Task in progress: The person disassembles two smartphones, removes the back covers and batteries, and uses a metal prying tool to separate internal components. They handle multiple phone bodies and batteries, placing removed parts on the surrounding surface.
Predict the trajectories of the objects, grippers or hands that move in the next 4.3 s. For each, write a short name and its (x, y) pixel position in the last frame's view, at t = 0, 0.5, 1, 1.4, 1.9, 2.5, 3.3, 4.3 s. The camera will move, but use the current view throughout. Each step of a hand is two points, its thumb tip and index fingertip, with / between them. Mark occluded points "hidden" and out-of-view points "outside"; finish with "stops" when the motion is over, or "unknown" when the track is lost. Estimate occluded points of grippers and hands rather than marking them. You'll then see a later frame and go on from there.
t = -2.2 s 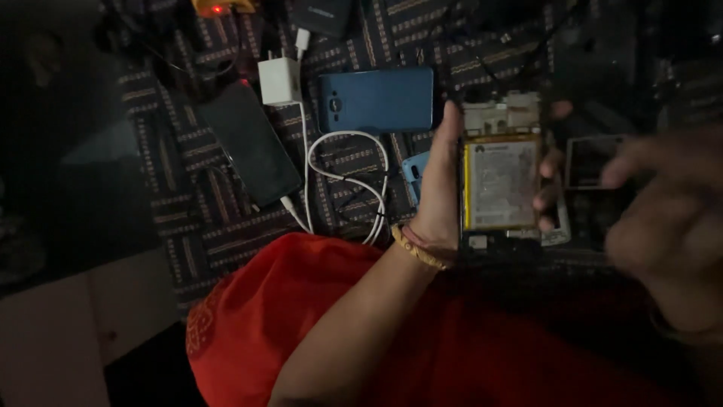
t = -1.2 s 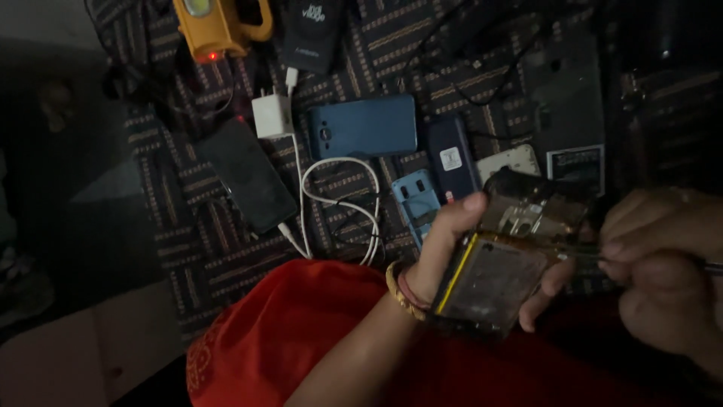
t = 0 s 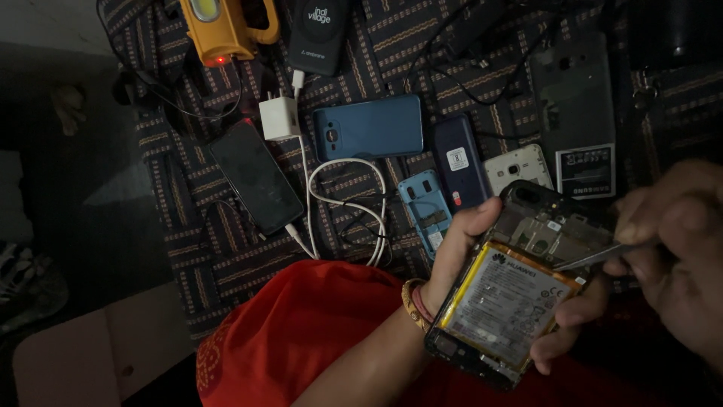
opened Huawei phone with yellow-edged battery: (517, 285) (511, 274) (509, 268) (506, 272) (515, 280) (509, 278) (502, 261) (518, 324)
metal tweezers prying tool: (621, 249) (622, 246) (608, 259) (609, 258) (626, 246) (611, 239) (611, 155) (635, 271)
left hand: (485, 197)/(606, 275) (469, 191)/(578, 262) (465, 189)/(572, 251) (470, 195)/(573, 256) (497, 210)/(597, 271) (484, 201)/(579, 264) (524, 197)/(543, 220) (500, 259)/(578, 301)
right hand: (667, 209)/(638, 234) (640, 237)/(644, 226) (601, 272)/(615, 263) (614, 274)/(614, 256) (639, 227)/(633, 236) (628, 254)/(600, 236) (575, 166)/(554, 197) (571, 284)/(553, 286)

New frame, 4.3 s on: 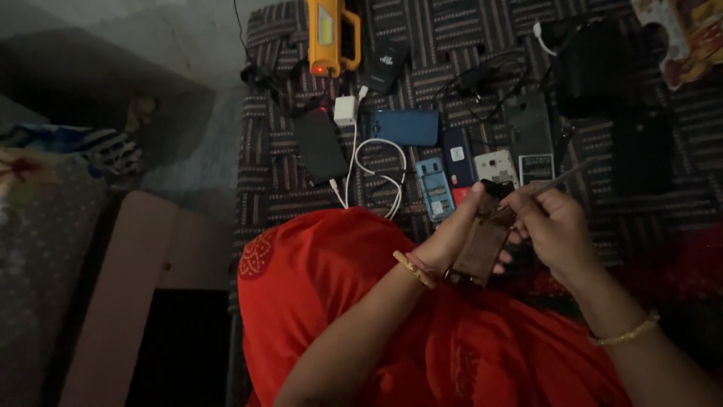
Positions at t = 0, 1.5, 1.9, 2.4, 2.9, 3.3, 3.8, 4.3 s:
opened Huawei phone with yellow-edged battery: (483, 235) (473, 208) (473, 213) (462, 209) (455, 199) (442, 190) (446, 194) (450, 197)
metal tweezers prying tool: (544, 187) (536, 161) (534, 164) (524, 171) (513, 178) (496, 230) (507, 213) (489, 239)
left hand: (475, 182)/(519, 224) (447, 164)/(500, 179) (451, 169)/(503, 187) (430, 167)/(479, 175) (418, 161)/(474, 163) (400, 157)/(454, 152) (405, 160)/(461, 157) (413, 158)/(466, 162)
right hand: (513, 196)/(504, 206) (515, 168)/(510, 175) (509, 174)/(506, 182) (477, 197)/(481, 195) (509, 178)/(506, 180) (458, 226)/(467, 213) (472, 215)/(474, 208) (459, 229)/(462, 223)

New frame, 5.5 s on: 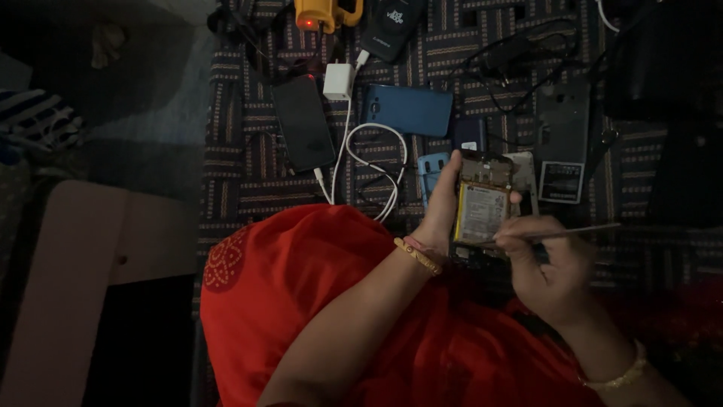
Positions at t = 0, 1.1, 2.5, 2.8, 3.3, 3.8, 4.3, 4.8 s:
opened Huawei phone with yellow-edged battery: (482, 205) (466, 198) (459, 196) (451, 197) (449, 198) (461, 191) stops
metal tweezers prying tool: (548, 234) (505, 283) (490, 250) (504, 275) (499, 272) (576, 212) (536, 234) (488, 245)
left hand: (456, 152)/(514, 172) (427, 161)/(489, 167) (414, 156)/(473, 163) (403, 172)/(463, 171) (399, 178)/(460, 178) (410, 147)/(478, 153) (424, 142)/(489, 154) (419, 146)/(475, 153)
right hand: (501, 234)/(506, 230) (477, 251)/(478, 251) (476, 241)/(483, 239) (472, 243)/(477, 243) (465, 237)/(471, 233) (551, 204)/(538, 207) (495, 233)/(494, 228) (471, 241)/(480, 237)

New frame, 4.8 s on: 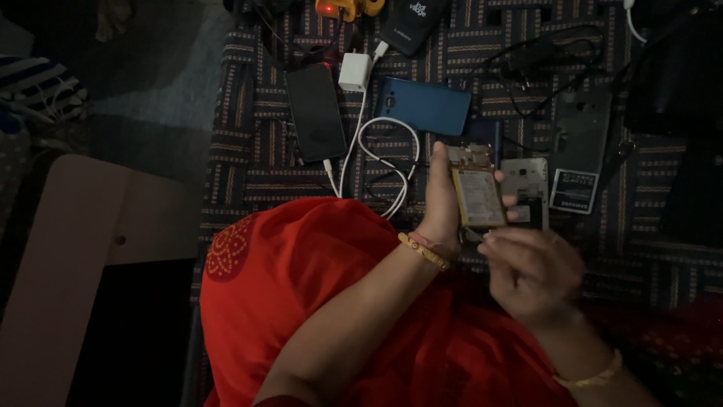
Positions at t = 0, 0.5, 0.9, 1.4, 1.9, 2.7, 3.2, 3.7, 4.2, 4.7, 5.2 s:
opened Huawei phone with yellow-edged battery: (477, 194) (468, 201) (459, 201) (445, 203) (459, 196) (457, 201) (468, 199) (471, 197) (471, 193) (481, 193) (496, 197)
metal tweezers prying tool: (503, 249) (509, 285) (509, 283) (506, 261) (540, 222) (503, 280) (554, 243) (573, 223) (586, 220) (580, 218) (565, 212)
left hand: (435, 144)/(491, 156) (419, 169)/(482, 176) (404, 179)/(466, 182) (394, 190)/(459, 189) (402, 165)/(471, 174) (401, 179)/(462, 177) (463, 167)/(478, 175) (467, 173)/(477, 169) (446, 158)/(479, 166) (453, 150)/(503, 156) (474, 156)/(523, 158)
right hand: (484, 244)/(495, 241) (479, 252)/(485, 249) (475, 249)/(485, 246) (478, 232)/(488, 228) (518, 219)/(506, 222) (475, 242)/(479, 240) (504, 223)/(514, 219) (520, 216)/(518, 220) (565, 207)/(548, 207) (542, 213)/(532, 212) (587, 201)/(566, 202)

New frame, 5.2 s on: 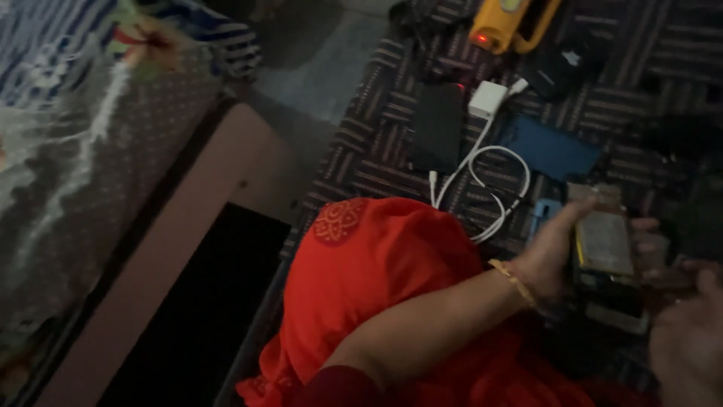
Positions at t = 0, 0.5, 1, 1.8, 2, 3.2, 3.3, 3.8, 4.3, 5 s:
opened Huawei phone with yellow-edged battery: (604, 246) (609, 250) (628, 258) (681, 267) (695, 268) (595, 220) (598, 221) (601, 218) (610, 220) outside
metal tweezers prying tool: (676, 283) (673, 268) (670, 254) (700, 265) (718, 267) (713, 251) (708, 252) (701, 256) (716, 274) outside
left hand: (593, 201)/(643, 216) (590, 204)/(609, 217) (615, 263)/(605, 262) (634, 268)/(619, 270) (643, 274)/(623, 277) (570, 193)/(596, 211) (575, 194)/(601, 213) (586, 190)/(623, 218) (578, 200)/(601, 210) (630, 232)/(634, 230)
right hand: (706, 277)/(679, 273) (664, 264)/(636, 253) (648, 263)/(632, 262) (670, 274)/(657, 274) (686, 282)/(666, 282) (712, 264)/(673, 264) (700, 266)/(669, 263) (688, 269)/(705, 250) (681, 275)/(672, 258) outside

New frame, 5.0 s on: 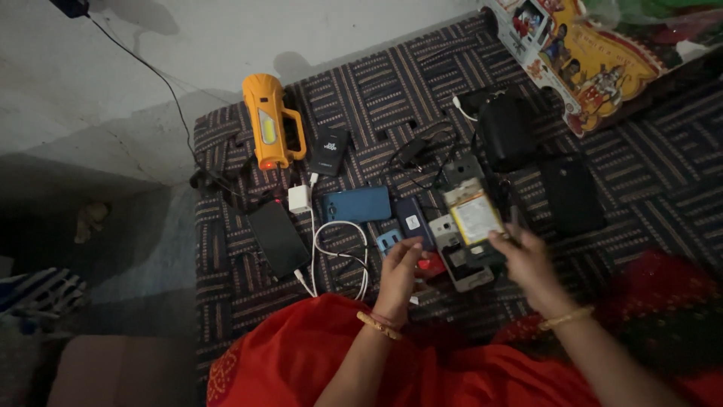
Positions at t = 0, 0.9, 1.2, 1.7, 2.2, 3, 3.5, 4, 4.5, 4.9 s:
opened Huawei phone with yellow-edged battery: (476, 222) (496, 217) (496, 216) (496, 216) (496, 216) (496, 216) (496, 216) hidden hidden hidden
metal tweezers prying tool: (516, 224) (546, 213) (524, 216) (524, 211) (571, 175) (544, 138) (586, 144) (564, 193) (540, 245) (537, 228)
black cylindrical portable speaker: (507, 132) (507, 132) (507, 132) (507, 132) (507, 132) (509, 128) (518, 131) (469, 228) (417, 253) (415, 243)
left hand: (417, 247)/(423, 241) (418, 247)/(424, 244) (417, 244)/(423, 244) (414, 243)/(419, 242) (410, 242)/(416, 241) (413, 244)/(420, 243) (412, 238)/(418, 234) (397, 241)/(399, 230) (355, 248)/(400, 234) (336, 241)/(386, 222)
right hand: (493, 236)/(489, 236) (519, 220)/(528, 215) (503, 225)/(510, 216) (504, 224)/(504, 218) (541, 182)/(543, 177) (502, 143)/(535, 124) (554, 146)/(559, 164) (518, 238)/(505, 247) (542, 211)/(498, 220) (526, 205)/(500, 220)

